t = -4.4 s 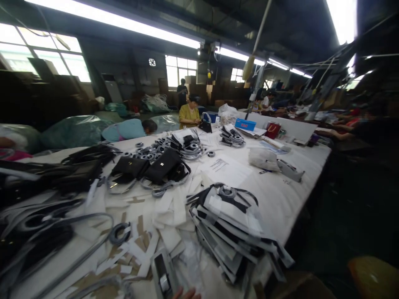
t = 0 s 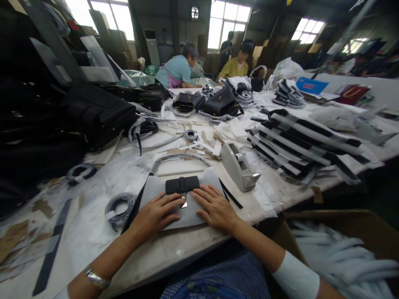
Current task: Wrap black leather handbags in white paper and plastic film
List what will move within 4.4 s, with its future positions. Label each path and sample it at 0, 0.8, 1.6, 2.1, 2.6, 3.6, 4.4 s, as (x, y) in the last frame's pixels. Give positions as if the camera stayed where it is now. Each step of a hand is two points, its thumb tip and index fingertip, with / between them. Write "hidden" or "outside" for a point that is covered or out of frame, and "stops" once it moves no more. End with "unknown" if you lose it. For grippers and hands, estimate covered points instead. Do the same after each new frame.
flat white foam pad: (180, 167) (180, 167) (172, 166) (173, 193) (174, 204) (176, 205) (180, 207)
left hand: (177, 217)/(183, 202) (183, 228)/(188, 209) (173, 222)/(188, 209) (175, 223)/(187, 211) (179, 225)/(186, 213) (179, 227)/(186, 215) (169, 241)/(177, 231)
right hand: (195, 211)/(190, 194) (197, 207)/(190, 195) (186, 170)/(183, 167) (188, 186)/(177, 177) (186, 215)/(181, 197) (190, 218)/(178, 206) (189, 222)/(177, 209)

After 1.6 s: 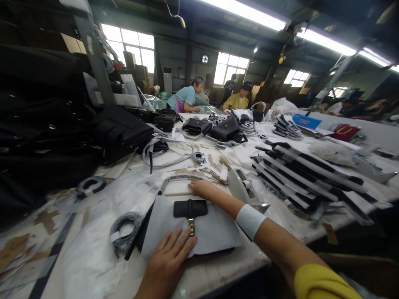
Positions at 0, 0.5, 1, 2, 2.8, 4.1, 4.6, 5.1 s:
black handbag with white paper cover: (189, 224) (185, 230) (188, 228) (188, 228) (191, 233) hidden hidden (189, 224)
flat white foam pad: (181, 188) (185, 219) (181, 233) (183, 233) (191, 237) hidden hidden (196, 232)
white foam roll: hidden hidden hidden hidden hidden outside outside (287, 259)
left hand: (180, 252)/(197, 238) (182, 254)/(196, 240) (187, 257)/(195, 243) (186, 260)/(195, 245) (179, 275)/(188, 263) unknown
right hand: (194, 193)/(191, 189) (203, 211)/(191, 201) (196, 244)/(191, 223) (199, 249)/(188, 233) (198, 253)/(187, 237) outside outside outside/(304, 280)

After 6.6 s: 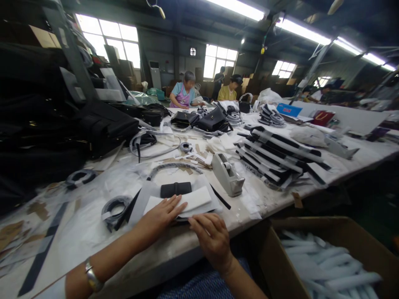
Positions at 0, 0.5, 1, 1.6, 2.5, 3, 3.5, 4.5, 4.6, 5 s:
black handbag with white paper cover: (175, 203) (174, 202) (176, 219) (177, 215) (174, 217) (175, 216) (175, 216) (176, 219) (176, 219) (171, 216)
flat white foam pad: (181, 203) (177, 205) (180, 224) (179, 221) (177, 221) (177, 221) (177, 221) (177, 221) (177, 220) (171, 215)
translucent wrapping strip: hidden hidden hidden hidden (252, 201) (252, 201) (258, 192) (224, 249) (221, 248) (224, 236)
left hand: (171, 218)/(186, 205) (172, 216)/(186, 205) (176, 233)/(191, 220) (172, 237)/(188, 220) (167, 238)/(188, 223) unknown
right hand: (195, 225)/(188, 216) (198, 215)/(189, 206) (206, 231)/(194, 222) (205, 231)/(193, 224) (205, 236)/(199, 223) (254, 194)/(255, 189) (261, 183)/(257, 183) (224, 241)/(220, 229) (220, 241)/(216, 232) (218, 229)/(215, 215)

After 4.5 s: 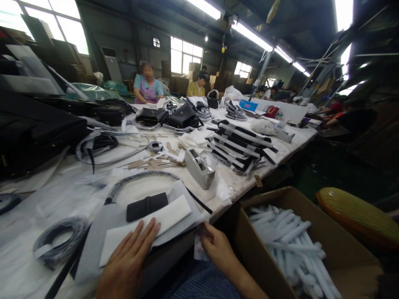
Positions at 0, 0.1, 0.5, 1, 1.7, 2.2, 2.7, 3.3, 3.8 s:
black handbag with white paper cover: (145, 228) (145, 228) (140, 224) (133, 215) (130, 211) (127, 209) (132, 209) (141, 219) (132, 229)
flat white foam pad: (147, 230) (147, 229) (140, 224) (132, 212) (129, 201) (126, 196) (126, 206) (139, 219) (132, 229)
white foam roll: hidden hidden hidden (158, 216) (143, 203) (137, 202) (149, 207) hidden hidden
translucent wrapping strip: (201, 243) (197, 243) (198, 231) (190, 222) (144, 257) (166, 258) (177, 257) stops
left hand: (133, 255)/(158, 226) (134, 254)/(158, 226) (137, 249)/(149, 222) (128, 241)/(127, 219) (114, 226)/(112, 202) (111, 225)/(105, 202) (114, 232)/(119, 204) (130, 239)/(145, 217) (158, 242)/(151, 226)
right hand: (200, 235)/(195, 224) (196, 236)/(191, 228) (190, 226)/(188, 213) (182, 218)/(181, 205) (163, 227)/(168, 204) (150, 209)/(148, 211) (160, 214)/(155, 203) (168, 232)/(159, 214) (173, 224)/(162, 219)

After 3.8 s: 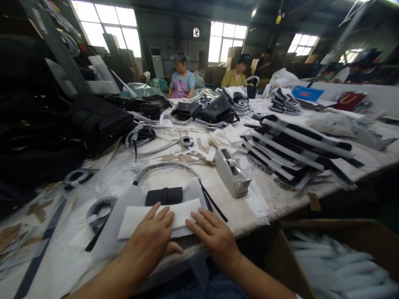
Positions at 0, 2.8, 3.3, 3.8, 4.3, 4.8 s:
black handbag with white paper cover: (161, 216) (289, 139) (289, 139) (289, 139) (287, 141) (284, 144)
flat white foam pad: (161, 218) hidden (293, 130) (293, 130) (292, 132) (289, 137)
translucent wrapping strip: (199, 269) hidden (362, 145) (357, 137) (345, 155) (350, 146)

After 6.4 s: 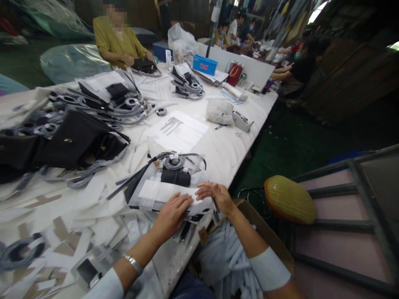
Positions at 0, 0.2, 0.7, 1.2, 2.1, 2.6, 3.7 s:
translucent wrapping strip: (201, 187) (201, 177) (200, 172) (200, 172) (201, 176) (199, 180) (197, 176)
right hand: (209, 182)/(197, 186) (203, 162)/(204, 157) (199, 160)/(197, 154) (203, 160)/(204, 158) (204, 173)/(205, 164) (201, 173)/(199, 173) (202, 165)/(198, 166)

